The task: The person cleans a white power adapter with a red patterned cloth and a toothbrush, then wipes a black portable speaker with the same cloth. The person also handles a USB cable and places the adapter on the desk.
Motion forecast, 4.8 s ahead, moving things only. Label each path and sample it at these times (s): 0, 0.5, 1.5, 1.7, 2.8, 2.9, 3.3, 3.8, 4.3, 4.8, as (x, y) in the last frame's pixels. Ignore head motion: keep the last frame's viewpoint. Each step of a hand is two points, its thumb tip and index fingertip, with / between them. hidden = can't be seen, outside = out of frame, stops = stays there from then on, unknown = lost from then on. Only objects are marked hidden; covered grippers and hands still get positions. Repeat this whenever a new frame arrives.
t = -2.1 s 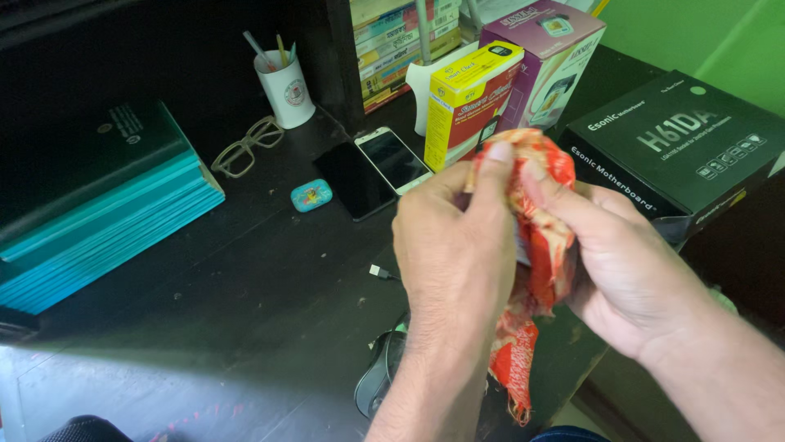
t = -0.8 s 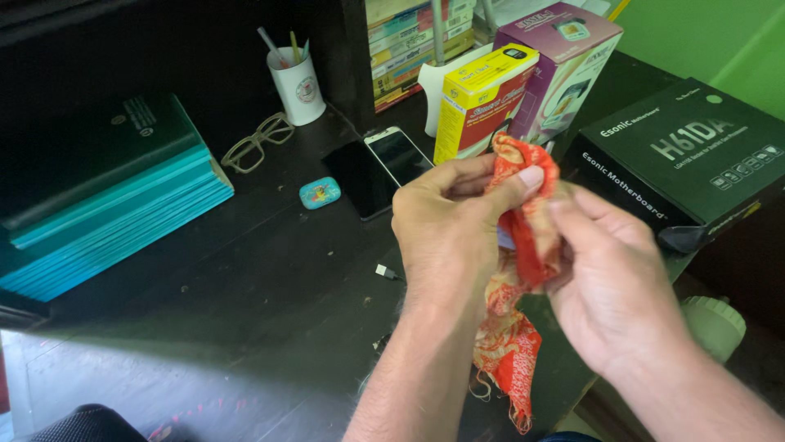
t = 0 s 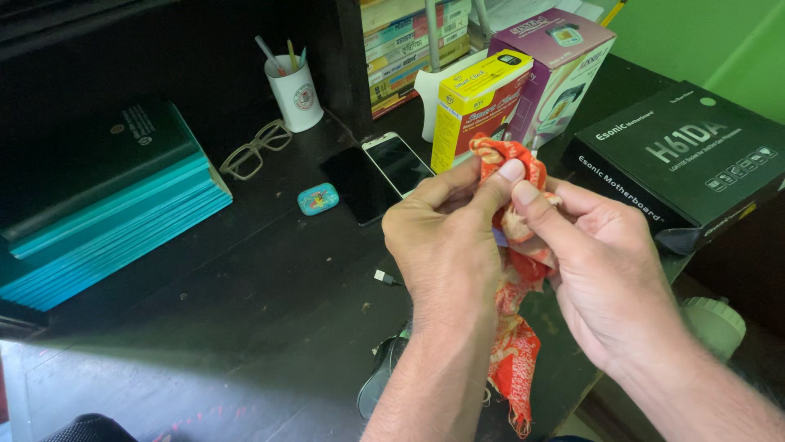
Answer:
red patterned cloth: (521, 239) (514, 240) (548, 229) (555, 231) (506, 289) (509, 301) (516, 315) (521, 317) (544, 267) (556, 204)
white power adapter: (500, 233) (492, 228) (568, 139) (562, 139) (551, 237) (550, 245) (558, 267) (555, 257) (582, 218) (593, 218)
left hand: (510, 167)/(489, 158) (489, 169)/(485, 166) (550, 166)/(551, 144) (547, 167)/(565, 153) (489, 188)/(516, 216) (493, 220)/(500, 207) (523, 247)/(508, 244) (517, 216)/(513, 223) (541, 204)/(527, 191) (549, 186)/(532, 196)
right hand: (528, 190)/(499, 183) (526, 192)/(495, 182) (571, 185)/(551, 151) (565, 197)/(546, 185) (539, 248)/(532, 217) (546, 270)/(542, 233) (530, 289)/(515, 254) (536, 267)/(528, 229) (560, 238)/(567, 198) (550, 227)/(579, 201)

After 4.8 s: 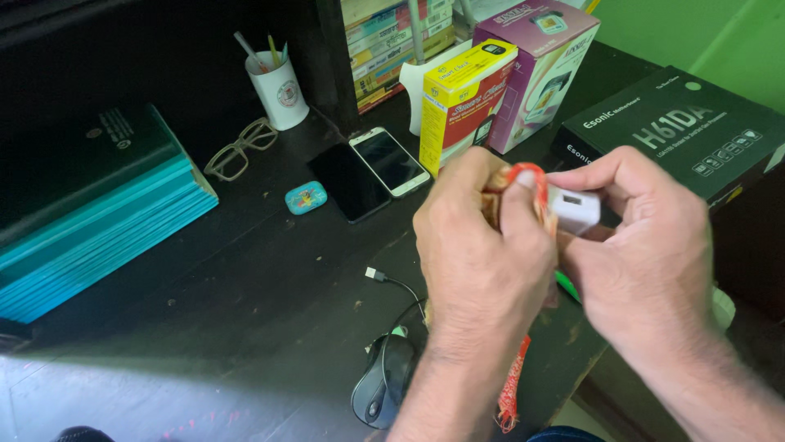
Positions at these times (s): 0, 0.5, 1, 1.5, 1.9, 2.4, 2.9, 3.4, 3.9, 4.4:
red patterned cloth: (532, 196) (527, 184) (522, 219) (499, 202) (494, 204) (503, 186) (441, 135) (513, 215) (500, 219) (484, 151)
white power adapter: (572, 209) (563, 196) (552, 176) (554, 150) (584, 140) (527, 142) (475, 191) (555, 177) (533, 160) (522, 167)
left hand: (524, 179)/(508, 189) (494, 143)/(497, 176) (463, 131)/(459, 167) (441, 129)/(477, 164) (422, 132)/(485, 133) (456, 128)/(495, 108) (415, 149)/(444, 117) (513, 145)/(542, 136) (486, 153)/(497, 155) (485, 158)/(487, 142)
right hand: (530, 220)/(557, 192) (527, 216)/(545, 170) (537, 193)/(546, 153) (596, 135)/(565, 138) (627, 122)/(612, 120) (538, 160)/(531, 139) (475, 236)/(497, 192) (578, 143)/(543, 169) (555, 154)/(521, 189) (514, 194)/(510, 173)

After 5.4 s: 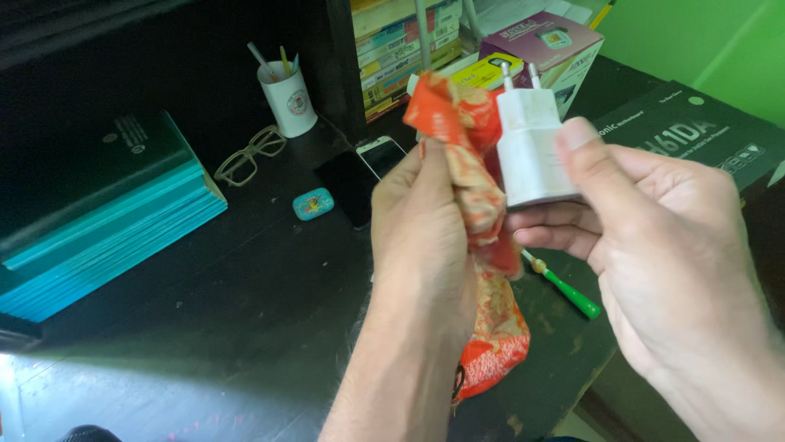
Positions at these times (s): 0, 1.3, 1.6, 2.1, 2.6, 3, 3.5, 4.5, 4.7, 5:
red patterned cloth: (478, 203) (498, 82) (556, 78) (544, 138) (526, 115) (516, 109) (532, 142) (500, 161) (529, 162) (540, 172)
white power adapter: (536, 147) hidden hidden hidden (559, 176) (551, 178) (571, 202) (532, 192) (569, 181) (574, 192)
left hand: (432, 126)/(473, 156) (605, 93)/(541, 96) (603, 135)/(593, 143) (572, 119)/(543, 74) (500, 89)/(508, 89) (473, 90)/(476, 102) (542, 141)/(497, 109) (445, 139)/(483, 151) (489, 149)/(510, 141) (514, 161)/(509, 165)
right hand: (582, 132)/(526, 164) (556, 183)/(546, 150) (576, 163)/(569, 133) (554, 191)/(547, 166) (548, 184)/(559, 148) (538, 187)/(560, 143) (550, 201)/(564, 171) (528, 205)/(546, 176) (556, 188)/(574, 160) (558, 205)/(566, 176)

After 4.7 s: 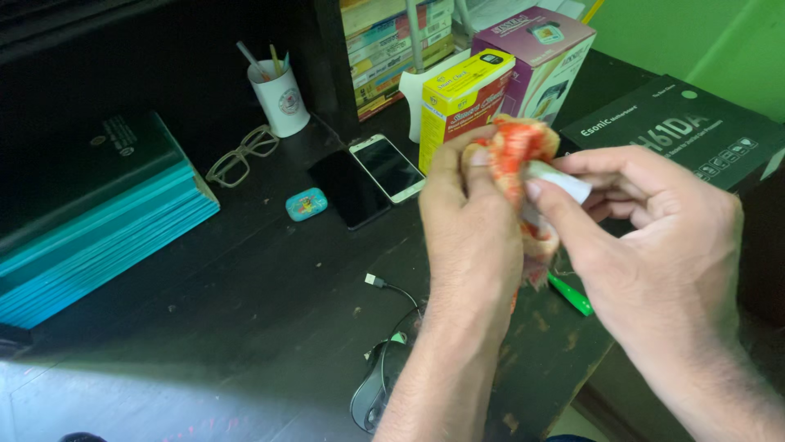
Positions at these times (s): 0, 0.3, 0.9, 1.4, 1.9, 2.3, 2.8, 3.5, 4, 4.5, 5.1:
red patterned cloth: (518, 166) (529, 176) (467, 204) (441, 194) (497, 158) (487, 146) (478, 167) (471, 158) (461, 158) (462, 184) (551, 118)
white power adapter: (558, 185) (563, 196) (505, 192) (535, 192) (560, 173) (556, 203) (534, 172) (540, 201) (522, 216) (564, 197) (591, 207)
left hand: (477, 153)/(498, 145) (503, 165)/(498, 169) (428, 178)/(449, 142) (398, 151)/(420, 133) (451, 135)/(458, 142) (511, 137)/(521, 150) (462, 153)/(485, 159) (502, 151)/(478, 146) (392, 129)/(444, 124) (439, 105)/(468, 127) (539, 155)/(535, 149)
right hand: (544, 193)/(563, 164) (548, 209)/(555, 180) (514, 213)/(524, 164) (566, 173)/(567, 159) (552, 191)/(562, 157) (541, 225)/(542, 189) (539, 222)/(555, 192) (526, 232)/(543, 171) (554, 216)/(544, 178) (610, 198)/(600, 182) (617, 173)/(598, 163)

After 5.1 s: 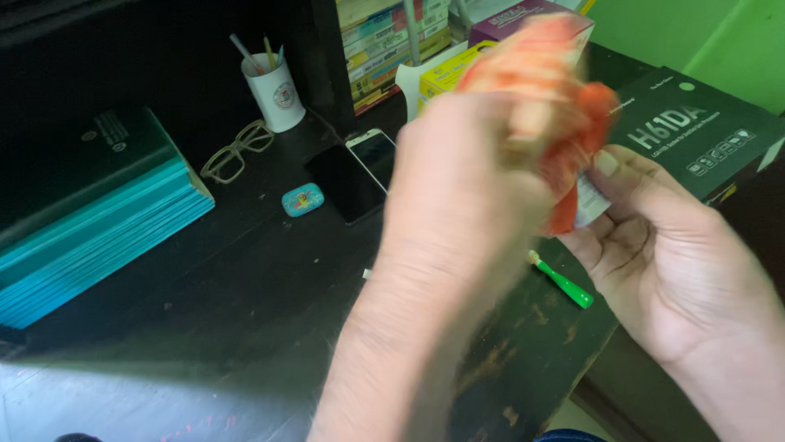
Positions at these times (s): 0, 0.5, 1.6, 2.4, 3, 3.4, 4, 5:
red patterned cloth: (549, 110) (589, 118) (424, 96) (546, 178) (461, 308) (475, 311) stops
white power adapter: (590, 200) (605, 198) (580, 155) (637, 182) (590, 227) (504, 240) (461, 213) (470, 189)
green and white toothbrush: (549, 273) (549, 273) (549, 273) (549, 273) (549, 273) (534, 271) (523, 270) (574, 211)
left hand: (537, 147)/(533, 141) (594, 241)/(568, 147) (455, 94)/(455, 79) (550, 122)/(570, 156) (468, 213)/(419, 214) (484, 220)/(494, 221) (438, 180)/(479, 181) (511, 201)/(496, 140)
right hand: (616, 165)/(597, 155) (633, 157)/(606, 146) (621, 153)/(582, 141) (614, 194)/(608, 191) (582, 212)/(558, 240) (532, 223)/(500, 285) (532, 285)/(533, 272) (598, 216)/(554, 245)

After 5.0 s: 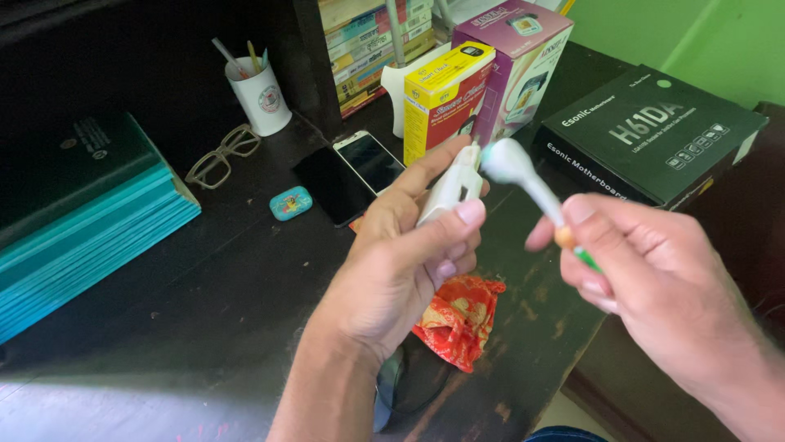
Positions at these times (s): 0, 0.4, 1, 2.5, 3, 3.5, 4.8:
white power adapter: (451, 190) (454, 190) (447, 190) (480, 174) (480, 176) (454, 178) (455, 177)
green and white toothbrush: (552, 211) (532, 234) (527, 239) (522, 225) (545, 211) (517, 222) (526, 230)
left hand: (490, 203)/(477, 139) (398, 138)/(482, 136) (410, 147)/(474, 149) (439, 143)/(496, 134) (443, 135)/(505, 127) (423, 146)/(468, 136) (430, 155)/(448, 145)
right hand: (581, 213)/(539, 243) (552, 249)/(531, 247) (535, 243)/(531, 244) (548, 233)/(542, 255) (560, 216)/(554, 251) (537, 222)/(554, 289) (545, 230)/(574, 296)

